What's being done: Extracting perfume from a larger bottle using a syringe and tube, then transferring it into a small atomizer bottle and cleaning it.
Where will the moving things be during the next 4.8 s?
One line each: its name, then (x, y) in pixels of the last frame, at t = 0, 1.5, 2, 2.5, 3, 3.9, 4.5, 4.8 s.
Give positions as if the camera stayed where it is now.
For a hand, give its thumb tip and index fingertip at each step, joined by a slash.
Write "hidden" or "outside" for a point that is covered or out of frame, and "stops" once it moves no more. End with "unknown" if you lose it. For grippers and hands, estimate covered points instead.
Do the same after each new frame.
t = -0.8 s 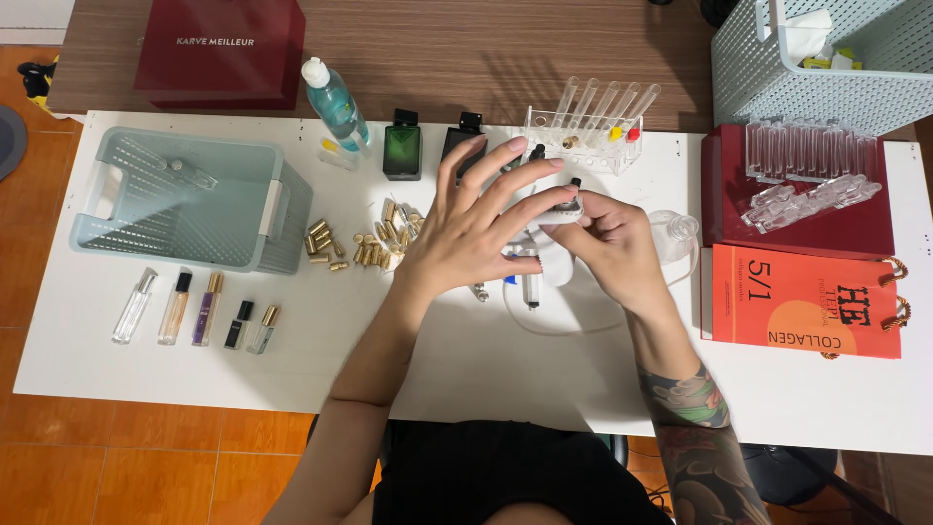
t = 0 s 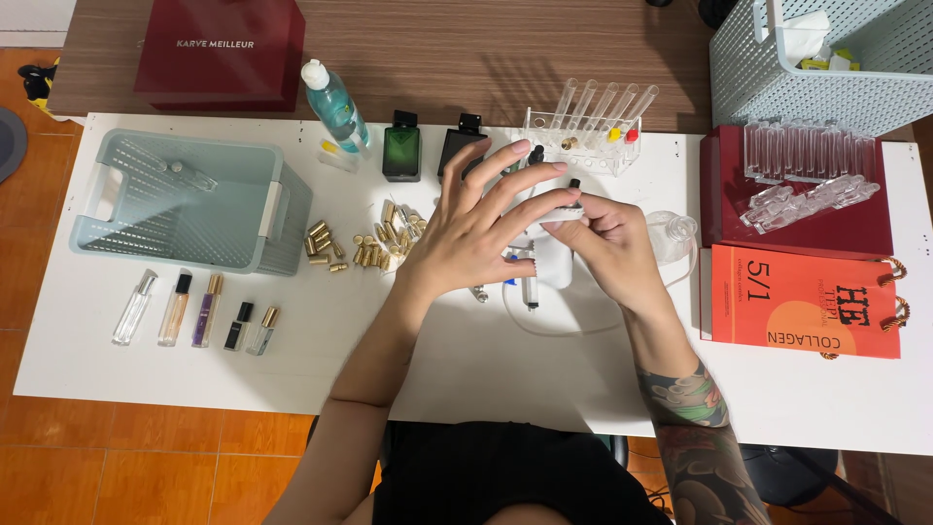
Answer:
white cleaning cloth: (558, 223) (554, 239) (564, 239) (561, 223) (557, 232) (551, 228) (558, 245) (556, 234)
small clear glass atomizer bottle: (561, 210) (548, 226) (553, 226) (551, 221) (556, 217) (546, 211) (544, 228) (550, 221)
left hand: (540, 262)/(572, 196) (528, 261)/(570, 192) (535, 259)/(574, 192) (535, 258)/(577, 192) (540, 268)/(574, 184) (535, 258)/(560, 175) (537, 259)/(554, 196) (533, 253)/(570, 190)
right hand: (557, 223)/(545, 214) (559, 225)/(543, 208) (573, 221)/(560, 211) (563, 223)/(554, 209) (559, 226)/(545, 205) (555, 227)/(541, 190) (572, 212)/(553, 210) (562, 224)/(551, 197)

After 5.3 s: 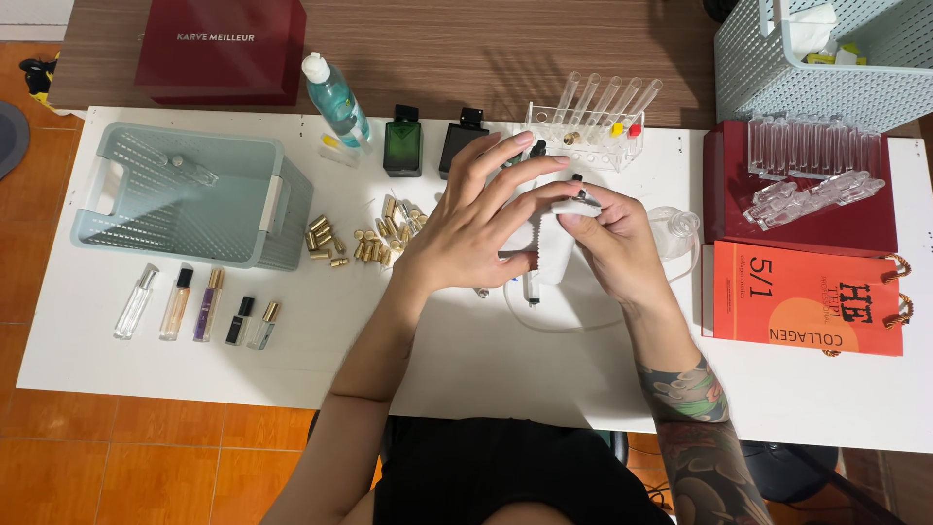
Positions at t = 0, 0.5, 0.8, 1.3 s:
white cleaning cloth: (563, 223) (546, 222) stops
left hand: (532, 246)/(574, 190) (533, 243)/(558, 178) (531, 258)/(565, 187) (533, 256)/(565, 184)

